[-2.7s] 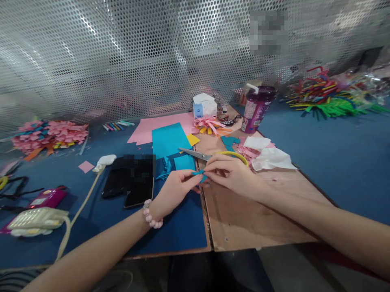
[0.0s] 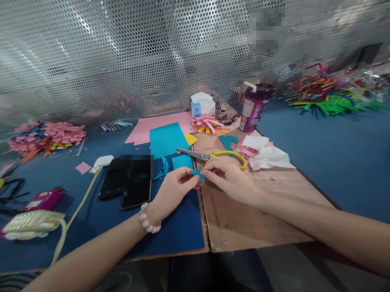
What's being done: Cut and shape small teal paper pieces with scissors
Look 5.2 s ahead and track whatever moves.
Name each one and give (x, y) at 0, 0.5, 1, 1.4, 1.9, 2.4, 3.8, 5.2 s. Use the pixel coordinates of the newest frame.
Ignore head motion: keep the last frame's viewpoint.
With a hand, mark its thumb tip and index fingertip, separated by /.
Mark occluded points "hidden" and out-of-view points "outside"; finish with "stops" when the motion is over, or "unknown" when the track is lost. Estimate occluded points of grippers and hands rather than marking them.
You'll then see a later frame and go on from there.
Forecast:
right hand: (203, 171)/(204, 179) (201, 172)/(202, 177) (203, 172)/(200, 173) (202, 173)/(198, 174) (208, 180)/(194, 173) (202, 169)/(204, 174) stops

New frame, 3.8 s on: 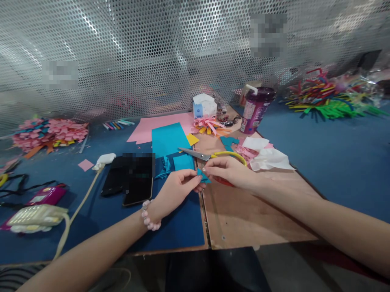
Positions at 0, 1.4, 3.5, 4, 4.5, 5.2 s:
small teal paper piece: (204, 176) (203, 175) (203, 177) (202, 179) (213, 201) (213, 202)
left hand: (203, 177)/(205, 183) (204, 175)/(203, 180) (205, 179)/(202, 185) (206, 181)/(203, 185) (210, 209)/(209, 208) (209, 209)/(215, 206)

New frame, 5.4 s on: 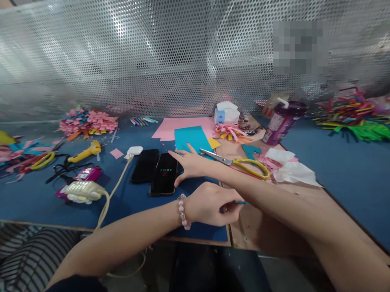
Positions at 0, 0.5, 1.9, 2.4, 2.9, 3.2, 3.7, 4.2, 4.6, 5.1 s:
small teal paper piece: (241, 203) (233, 186) (223, 168) (224, 170) (224, 170) (224, 170) (224, 172) stops
left hand: (236, 208)/(242, 206) (234, 193)/(234, 192) (224, 171)/(221, 168) (222, 168)/(222, 168) (221, 168)/(221, 167) (222, 167)/(222, 167) (222, 169)/(223, 168) stops
right hand: (174, 183)/(168, 150) (197, 151)/(188, 142) (226, 167)/(224, 171) (226, 169)/(224, 170) (226, 168)/(224, 170) (226, 168)/(225, 172) (226, 168)/(225, 170) (227, 171)/(227, 176) stops

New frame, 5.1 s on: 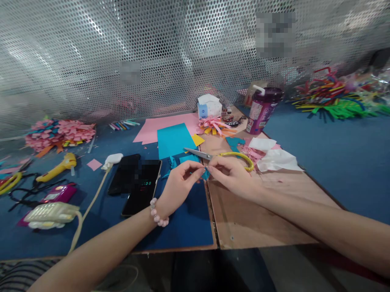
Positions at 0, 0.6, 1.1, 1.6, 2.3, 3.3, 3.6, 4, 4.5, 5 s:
small teal paper piece: (205, 174) (205, 172) (205, 172) (205, 172) (206, 173) (204, 172) (204, 168) (202, 166) stops
left hand: (205, 169)/(206, 169) (204, 168)/(205, 169) (204, 168)/(204, 168) (204, 169)/(204, 169) (206, 173)/(204, 162) (203, 171)/(202, 159) (207, 173)/(206, 163) (205, 171)/(202, 170) stops
right hand: (207, 168)/(210, 176) (208, 168)/(209, 174) (209, 170)/(209, 173) (209, 173)/(209, 175) (209, 170)/(210, 175) (207, 171)/(210, 177) (208, 167)/(212, 174) (207, 166)/(208, 173) (209, 169)/(204, 163) (207, 168)/(204, 165)

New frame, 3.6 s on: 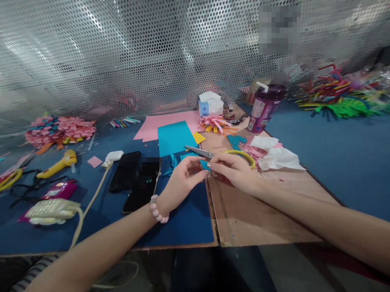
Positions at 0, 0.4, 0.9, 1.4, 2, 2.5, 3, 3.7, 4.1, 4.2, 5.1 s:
left hand: (208, 171)/(207, 161) (206, 169)/(203, 168) (204, 167)/(204, 165) (204, 168)/(203, 167) (204, 169)/(203, 167) (204, 170)/(203, 168) (204, 169)/(203, 168) (202, 164)/(202, 165) (205, 168)/(206, 165) stops
right hand: (209, 165)/(213, 172) (208, 164)/(209, 171) (210, 167)/(205, 161) (208, 166)/(205, 163) (206, 164)/(207, 164) (207, 165)/(208, 165) (207, 165)/(208, 165) (215, 159)/(210, 157) (210, 165)/(209, 165) (211, 165)/(210, 165) (209, 163)/(206, 164)

